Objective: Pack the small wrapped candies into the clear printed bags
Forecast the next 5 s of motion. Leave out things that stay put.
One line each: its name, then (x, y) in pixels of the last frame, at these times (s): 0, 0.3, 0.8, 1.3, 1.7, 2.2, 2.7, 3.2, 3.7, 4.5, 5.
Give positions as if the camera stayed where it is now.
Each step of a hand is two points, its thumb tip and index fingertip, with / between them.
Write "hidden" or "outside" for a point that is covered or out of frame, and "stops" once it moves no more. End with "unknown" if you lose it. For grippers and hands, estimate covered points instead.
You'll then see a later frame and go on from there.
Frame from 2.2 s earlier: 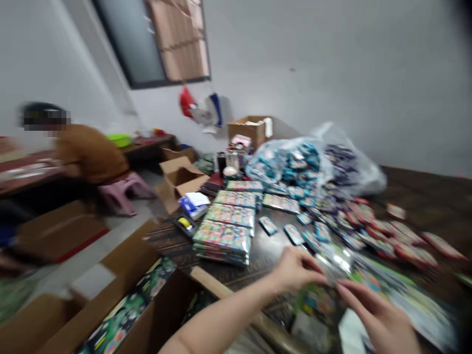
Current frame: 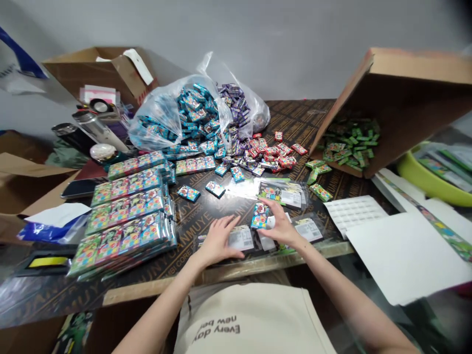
clear printed bag: (229, 240) (223, 234) (227, 222) (222, 227) (225, 221) (218, 229) (225, 225) (223, 219) (221, 233) (221, 233) (226, 231)
purple wrapped candy: hidden hidden hidden hidden (239, 207) (261, 213) (257, 219) hidden hidden hidden hidden
red wrapped candy: hidden hidden hidden hidden hidden hidden hidden hidden (249, 165) (246, 222) (259, 214)
left hand: (246, 253)/(242, 221) (233, 247)/(231, 212) (232, 233)/(226, 201) (230, 239)/(228, 212) (238, 214)/(238, 211) (249, 229)/(244, 215) (237, 238)/(232, 202) (235, 232)/(228, 199) (231, 209)/(226, 197) (256, 226)/(254, 220) (236, 245)/(232, 212)
right hand: (258, 231)/(259, 203) (258, 239)/(257, 210) (253, 225)/(254, 200) (272, 165)/(268, 156) (249, 216)/(238, 202) (259, 226)/(262, 200) (257, 236)/(253, 206) (255, 181)/(255, 169) (255, 157)/(250, 157) (251, 236)/(237, 212) (261, 228)/(259, 200)

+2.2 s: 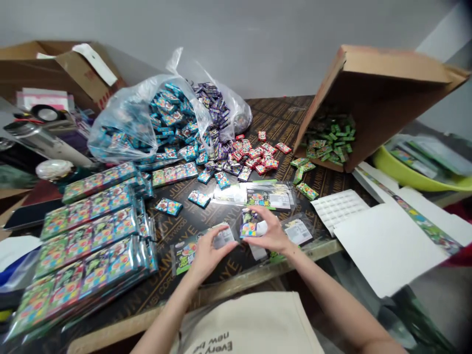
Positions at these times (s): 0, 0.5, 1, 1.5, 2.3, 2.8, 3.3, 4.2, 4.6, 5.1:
clear printed bag: (203, 249) (211, 242) (208, 236) (206, 254) (206, 254) (213, 249) (214, 242) (197, 259) (203, 247) (203, 249)
red wrapped candy: hidden hidden hidden (233, 172) (233, 238) (248, 225) (238, 226) hidden hidden hidden
green wrapped candy: (307, 192) (307, 192) (307, 192) (307, 192) (307, 192) (307, 192) (307, 192) (237, 255) (237, 227) (234, 234)
left hand: (238, 244)/(232, 227) (226, 254)/(217, 215) (224, 246)/(213, 211) (216, 223)/(211, 209) (244, 241)/(242, 233) (226, 261)/(219, 225) (222, 249)/(212, 216) (238, 248)/(242, 252) (217, 257)/(209, 222) (217, 260)/(209, 222)
right hand: (248, 239)/(249, 210) (247, 250)/(240, 217) (240, 188)/(240, 176) (238, 163)/(233, 162) (240, 252)/(222, 230) (251, 240)/(246, 210) (244, 244)/(245, 208) (247, 276)/(233, 237) (247, 236)/(239, 213) (239, 248)/(226, 224)

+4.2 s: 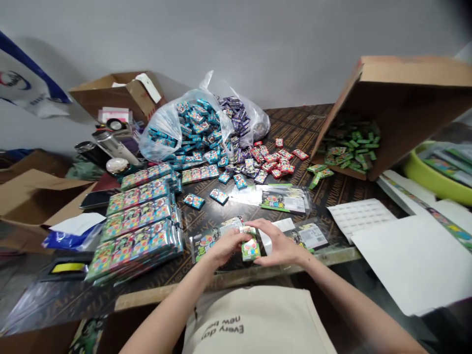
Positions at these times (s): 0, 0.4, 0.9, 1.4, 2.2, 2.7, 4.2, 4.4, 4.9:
clear printed bag: (218, 239) (221, 235) (221, 235) (236, 230) (237, 241) (237, 242) (240, 245) stops
green wrapped candy: (250, 246) (251, 224) (248, 230) hidden hidden hidden hidden hidden hidden
left hand: (252, 235)/(255, 241) (232, 247)/(226, 215) (232, 249)/(227, 215) (223, 217)/(231, 215) (228, 223)/(230, 218) (231, 220)/(230, 220) (235, 223)/(240, 222) stops
right hand: (259, 260)/(248, 225) (260, 231)/(253, 209) (252, 241)/(242, 217) (245, 198)/(248, 195) (243, 214)/(242, 210) (243, 213)/(242, 213) (275, 223)/(272, 226) (273, 225)/(268, 221) (274, 224)/(273, 222)

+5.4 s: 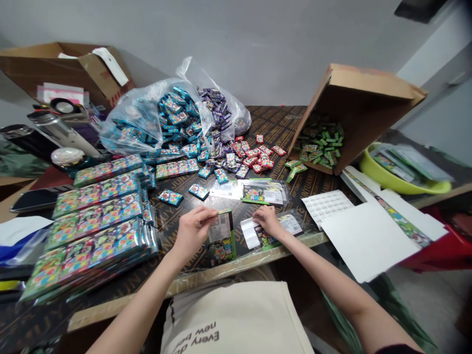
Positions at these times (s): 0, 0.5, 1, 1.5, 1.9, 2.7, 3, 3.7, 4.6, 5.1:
clear printed bag: (221, 238) (221, 237) (217, 243) (217, 243) (205, 233) (213, 226) (215, 237) (214, 241) (215, 242) (211, 239)
left hand: (216, 218)/(220, 216) (216, 218)/(218, 215) (212, 222)/(213, 222) (217, 221)/(216, 220) (198, 223)/(198, 205) (211, 211)/(213, 197) (211, 211)/(212, 208) (212, 219)/(209, 219) (209, 224)/(215, 223) (205, 224)/(207, 221)
right hand: (254, 218)/(254, 219) (259, 220)/(255, 222) (212, 217)/(219, 216) (206, 220)/(215, 213) (258, 210)/(257, 205) (259, 217)/(257, 216) (262, 216)/(260, 219) (221, 212)/(223, 198) (230, 199)/(231, 196) (208, 215)/(213, 216)

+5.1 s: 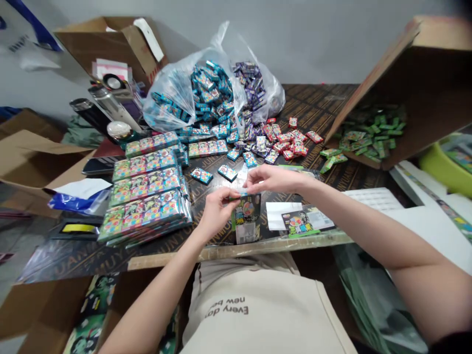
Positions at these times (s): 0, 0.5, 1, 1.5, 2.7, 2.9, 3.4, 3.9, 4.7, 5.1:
clear printed bag: (247, 216) (248, 219) (235, 136) (207, 140) (205, 144) stops
clear printed bag: (299, 180) (299, 180) (299, 180) (293, 179) (237, 220) (239, 221) (239, 217) (242, 218) (251, 206) (252, 216)
left hand: (240, 201)/(242, 199) (249, 198)/(243, 200) (233, 153)/(235, 142) (223, 149)/(219, 135) (242, 207)/(249, 205) (241, 204)/(246, 204) (252, 223)/(258, 202) (245, 207)/(248, 214) (248, 203)/(248, 193) (243, 188)/(248, 188)
right hand: (247, 193)/(251, 194) (245, 196)/(250, 196) (277, 165)/(277, 157) (284, 190)/(281, 174) (255, 199)/(256, 169) (253, 192)/(253, 176) (254, 218)/(249, 205) (252, 195)/(247, 192) (258, 196)/(253, 188) (266, 185)/(257, 185)

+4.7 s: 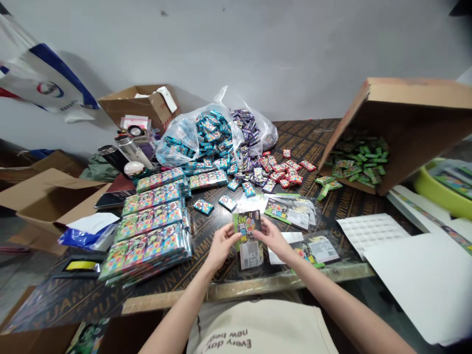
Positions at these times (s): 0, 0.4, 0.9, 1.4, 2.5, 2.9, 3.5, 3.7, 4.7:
clear printed bag: (249, 239) (250, 250) (251, 252) (252, 256) (235, 249) (233, 249) (232, 242) (229, 238) (220, 248)
blue wrapped candy: (227, 203) (227, 203) (227, 203) (227, 203) (228, 221) (263, 227) (259, 237) hidden hidden
purple wrapped candy: (269, 185) (269, 185) (269, 185) (269, 185) (269, 185) (269, 185) (269, 185) (269, 185) (251, 224)
left hand: (245, 236)/(246, 226) (240, 222)/(245, 222) (245, 226)/(244, 224) (247, 236)/(247, 239) (223, 218)/(228, 220) (253, 235)/(250, 226) (247, 255)/(244, 219) (244, 251)/(238, 216) (259, 225)/(257, 223)
right hand: (254, 229)/(251, 220) (261, 218)/(253, 218) (259, 225)/(254, 223) (265, 236)/(260, 231) (232, 219)/(229, 217) (266, 240)/(262, 215) (262, 255)/(265, 215) (261, 234)/(261, 212) (256, 247)/(262, 203)

